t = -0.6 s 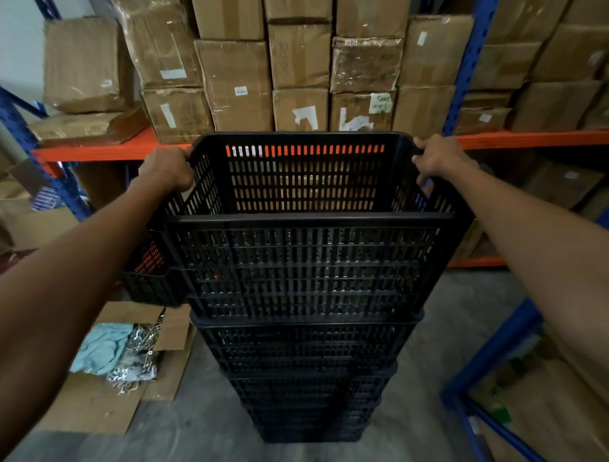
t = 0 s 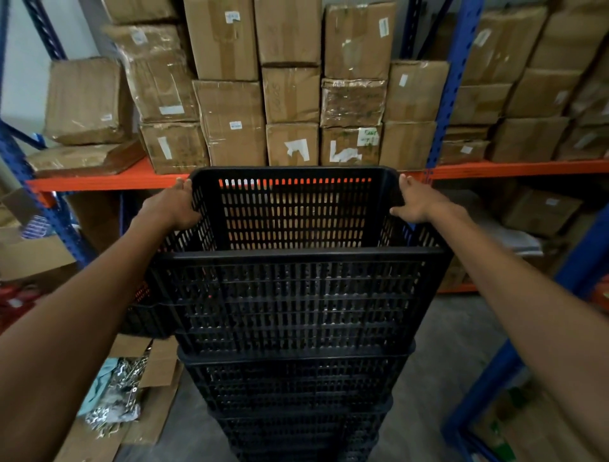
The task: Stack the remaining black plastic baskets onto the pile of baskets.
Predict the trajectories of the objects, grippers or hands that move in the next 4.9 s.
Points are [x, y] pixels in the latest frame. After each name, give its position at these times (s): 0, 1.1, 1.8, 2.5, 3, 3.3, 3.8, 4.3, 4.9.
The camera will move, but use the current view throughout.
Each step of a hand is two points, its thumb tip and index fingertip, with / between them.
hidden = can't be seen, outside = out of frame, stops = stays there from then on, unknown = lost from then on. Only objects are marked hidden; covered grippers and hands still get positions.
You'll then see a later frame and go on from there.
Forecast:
black plastic basket: [147, 310] [147, 310] [147, 310] [153, 286] [159, 296] [162, 301] [132, 279] [64, 228] [9, 87]
left hand: [199, 214]/[188, 179] outside [41, 295]/[43, 296] [136, 295]/[120, 300] [134, 308]/[126, 310] [124, 313]/[115, 315] [59, 275]/[50, 265] outside outside
right hand: [391, 208]/[405, 175] [44, 178]/[64, 165] [91, 269]/[103, 264] [167, 267]/[167, 265] [172, 265]/[173, 254] [179, 257]/[181, 255] [166, 244]/[167, 235] [116, 182]/[123, 175] outside

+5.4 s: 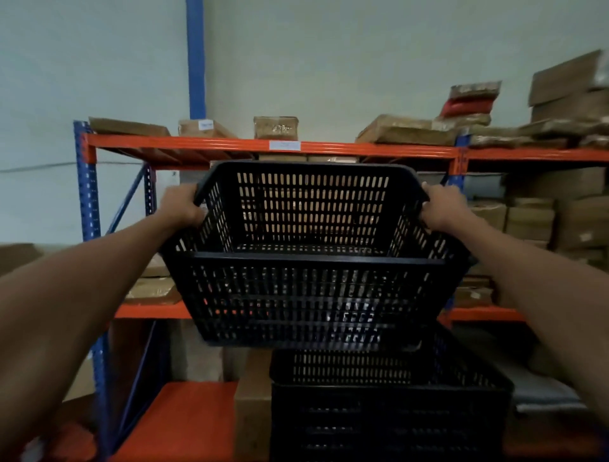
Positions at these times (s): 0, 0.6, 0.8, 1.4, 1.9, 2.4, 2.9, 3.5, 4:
black plastic basket: [312, 257] [359, 284] [372, 291] [374, 301] [377, 305] [372, 308] stops
left hand: [202, 218]/[199, 204] [256, 236]/[257, 222] [274, 240]/[273, 226] [287, 238]/[279, 229] [285, 240]/[282, 239] [284, 243]/[279, 240] [286, 254]/[280, 247] [299, 236]/[288, 226] [295, 254]/[292, 244]
right hand: [425, 206]/[425, 191] [489, 224]/[486, 213] [496, 230]/[492, 222] [475, 239]/[473, 222] [475, 244]/[467, 233] [467, 246]/[461, 237] [467, 245]/[467, 240] [472, 253]/[466, 247] [465, 257]/[459, 250]

